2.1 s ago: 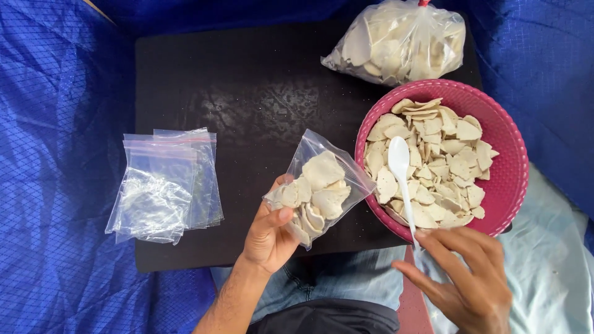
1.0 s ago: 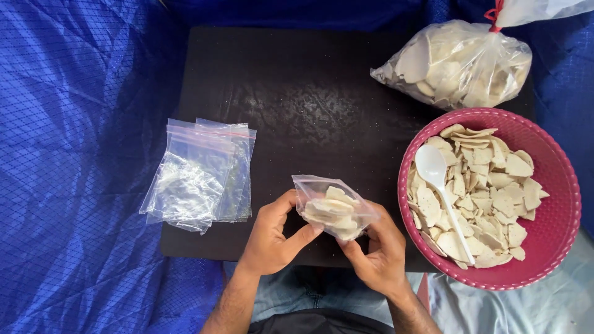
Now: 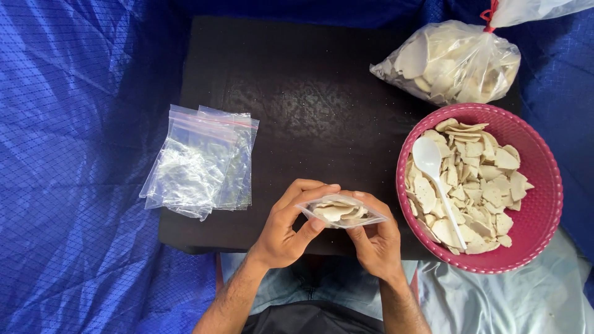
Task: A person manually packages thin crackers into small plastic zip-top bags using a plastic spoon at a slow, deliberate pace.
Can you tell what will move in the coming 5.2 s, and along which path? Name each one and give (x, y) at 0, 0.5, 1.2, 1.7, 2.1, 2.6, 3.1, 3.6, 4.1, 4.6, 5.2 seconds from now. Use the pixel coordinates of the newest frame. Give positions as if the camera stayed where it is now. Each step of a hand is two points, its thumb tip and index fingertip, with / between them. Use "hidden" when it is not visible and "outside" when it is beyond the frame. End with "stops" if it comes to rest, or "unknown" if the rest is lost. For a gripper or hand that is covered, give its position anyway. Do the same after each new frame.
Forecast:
small zip-top bag of crackers: (340, 212) (346, 206) (355, 203) (350, 205) (342, 202) (343, 187) (325, 191) (327, 195) (342, 189) (320, 168) (344, 186)
left hand: (321, 219)/(335, 187) (336, 218)/(345, 184) (340, 203)/(339, 187) (342, 218)/(338, 191) (333, 199)/(338, 180) (335, 218)/(330, 193) (336, 213)/(329, 179) (332, 213)/(332, 182) (336, 203)/(311, 164) (329, 195)/(315, 162) (345, 205)/(335, 169)
right hand: (350, 224)/(357, 196) (350, 215)/(351, 193) (357, 210)/(368, 183) (357, 213)/(365, 194) (340, 222)/(353, 193) (347, 220)/(362, 185) (344, 217)/(364, 181) (344, 220)/(352, 190) (339, 228)/(358, 192) (332, 229)/(337, 202) (332, 223)/(349, 195)

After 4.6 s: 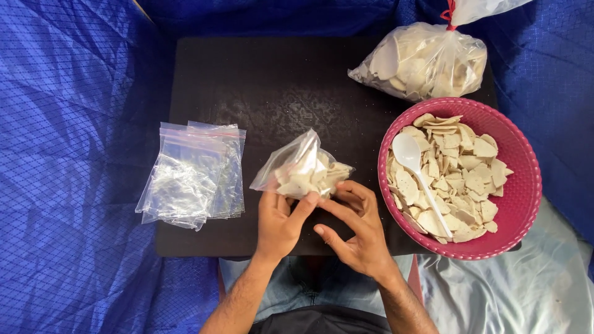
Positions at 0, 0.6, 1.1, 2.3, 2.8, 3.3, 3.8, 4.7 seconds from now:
small zip-top bag of crackers: (303, 171) (326, 186) (327, 181) (327, 186) (324, 186) (324, 188) (326, 188) (330, 187)
left hand: (313, 196)/(298, 166) (327, 203)/(315, 170) (323, 199)/(314, 167) (321, 201)/(309, 170) (323, 207)/(307, 179) (327, 208)/(309, 184) (322, 216)/(314, 173) (314, 204)/(316, 175)
right hand: (318, 228)/(320, 201) (320, 223)/(335, 194) (328, 211)/(339, 185) (329, 212)/(339, 186) (329, 210)/(337, 183) (329, 210)/(339, 183) (328, 217)/(338, 185) (333, 215)/(342, 189)

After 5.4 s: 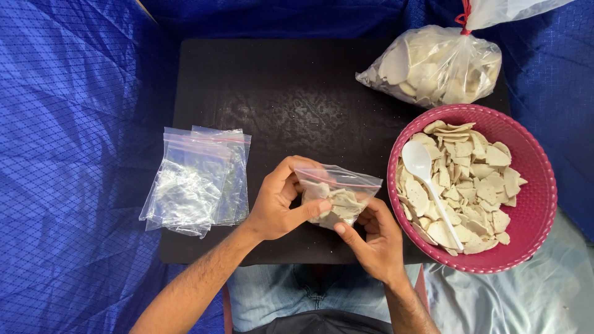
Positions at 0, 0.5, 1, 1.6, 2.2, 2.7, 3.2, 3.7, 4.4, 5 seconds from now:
small zip-top bag of crackers: (336, 196) (327, 198) (343, 192) (332, 193) (327, 201) (327, 206) (326, 203) (326, 202) (326, 199) (337, 193)
left hand: (328, 204)/(321, 176) (334, 215)/(344, 183) (327, 204)/(343, 186) (311, 177)/(333, 180) (319, 190)/(311, 188) (322, 203)/(310, 188) (316, 196)/(302, 199) (312, 192)/(307, 182) (313, 191)/(303, 168) (330, 232)/(333, 181)

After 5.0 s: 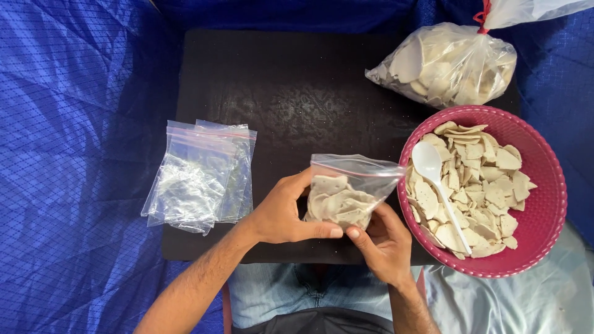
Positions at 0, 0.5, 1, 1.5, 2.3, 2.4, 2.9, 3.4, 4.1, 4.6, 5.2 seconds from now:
small zip-top bag of crackers: (346, 193) (333, 187) (336, 186) (339, 186) (339, 194) (339, 195) (342, 209) (335, 202) (365, 208) (378, 207) (374, 209)
white plastic spoon: (441, 192) (441, 192) (441, 192) (441, 192) (441, 192) (441, 192) (441, 192) (441, 192) (491, 189) (508, 180) (521, 161)
left hand: (340, 233)/(344, 181) (339, 224)/(340, 179) (334, 216)/(341, 200) (336, 214)/(334, 178) (339, 210)/(349, 189) (339, 208)/(351, 189) (342, 240)/(352, 202) (338, 219)/(348, 188) (365, 229)/(374, 192) (382, 222)/(391, 197) (371, 225)/(390, 194)
right hand: (351, 231)/(359, 198) (345, 230)/(358, 210) (344, 229)/(354, 203) (342, 234)/(349, 201) (351, 230)/(358, 200) (357, 225)/(360, 198) (359, 221)/(363, 213) (379, 267)/(386, 251) (544, 221)/(546, 210) (540, 194)/(529, 186) (558, 168)/(537, 163)

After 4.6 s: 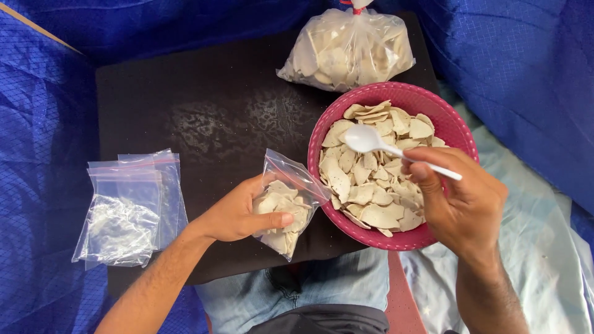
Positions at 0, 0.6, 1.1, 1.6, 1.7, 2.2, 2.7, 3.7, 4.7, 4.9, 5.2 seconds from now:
small zip-top bag of crackers: (288, 204) (284, 207) (278, 209) (282, 212) (284, 214) (276, 227) (278, 231) (285, 224) (330, 259) (321, 263) (299, 270)
white plastic spoon: (397, 152) (409, 131) (401, 139) (386, 147) (385, 150) (381, 150) (392, 182) (470, 206) (432, 260) (402, 281) (387, 290)
rounded cracker piece: hidden hidden hidden hidden hidden (331, 158) (328, 189) (275, 214) hidden hidden hidden
oval cracker piece: (379, 217) (379, 217) (379, 217) (379, 217) (379, 217) (379, 217) (379, 217) (379, 217) (372, 240) (331, 254) (312, 260)
left hand: (291, 219)/(303, 192) (283, 224)/(299, 189) (276, 227)/(294, 193) (282, 228)/(295, 180) (283, 229)/(288, 182) (274, 230)/(290, 177) (275, 236)/(292, 179) (290, 259)/(301, 199) (335, 271)/(339, 242) (327, 277)/(337, 239) (302, 287)/(314, 246)
right hand: (415, 162)/(409, 155) (429, 132)/(417, 131) (421, 136)/(406, 137) (413, 144)/(396, 145) (411, 145)/(393, 148) (408, 149)/(388, 148) (432, 187)/(408, 179) (521, 216)/(489, 204) (480, 282)/(456, 261) (432, 309)/(415, 291) (416, 313)/(400, 302)

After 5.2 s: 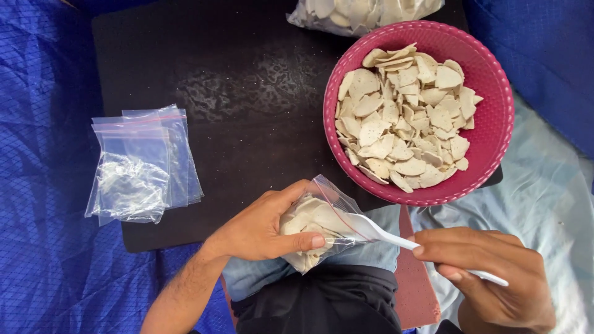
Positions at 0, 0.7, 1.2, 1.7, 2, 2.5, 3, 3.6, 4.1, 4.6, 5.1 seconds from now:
small zip-top bag of crackers: (318, 225) (285, 225) (287, 187) (304, 187) (316, 200) (302, 211) (301, 202) (301, 189) (300, 192) (306, 195) (228, 190)
white plastic spoon: (411, 245) (397, 233) (464, 161) (447, 169) (442, 191) (388, 215) (459, 184) (431, 147) (422, 167) (420, 164) (356, 215)
oval cracker piece: (329, 218) (301, 225) (293, 179) (308, 184) (324, 198) hidden hidden hidden hidden hidden hidden
elongated cracker piece: hidden hidden (379, 150) (371, 160) (362, 174) (310, 195) (296, 189) (299, 171) (300, 175) (309, 175) hidden
small jagged cracker piece: hidden hidden hidden hidden hidden hidden hidden (363, 132) (356, 148) (300, 145) (300, 145)
left hand: (322, 241)/(333, 201) (283, 226)/(305, 208) (279, 200)/(295, 170) (300, 199)/(311, 165) (314, 216)/(327, 183) (296, 217)/(315, 187) (300, 205)/(308, 192) (299, 197)/(309, 171) (298, 201)/(310, 174) (305, 202)/(316, 177) (228, 190)/(238, 162)
right hand: (444, 266)/(426, 256) (444, 254)/(420, 241) (497, 167)/(477, 163) (492, 176)/(466, 164) (490, 205)/(466, 186) (418, 240)/(405, 226) (517, 200)/(488, 187) (461, 156)/(444, 149) (452, 179)/(435, 167) (457, 177)/(438, 164) (375, 239)/(370, 224)

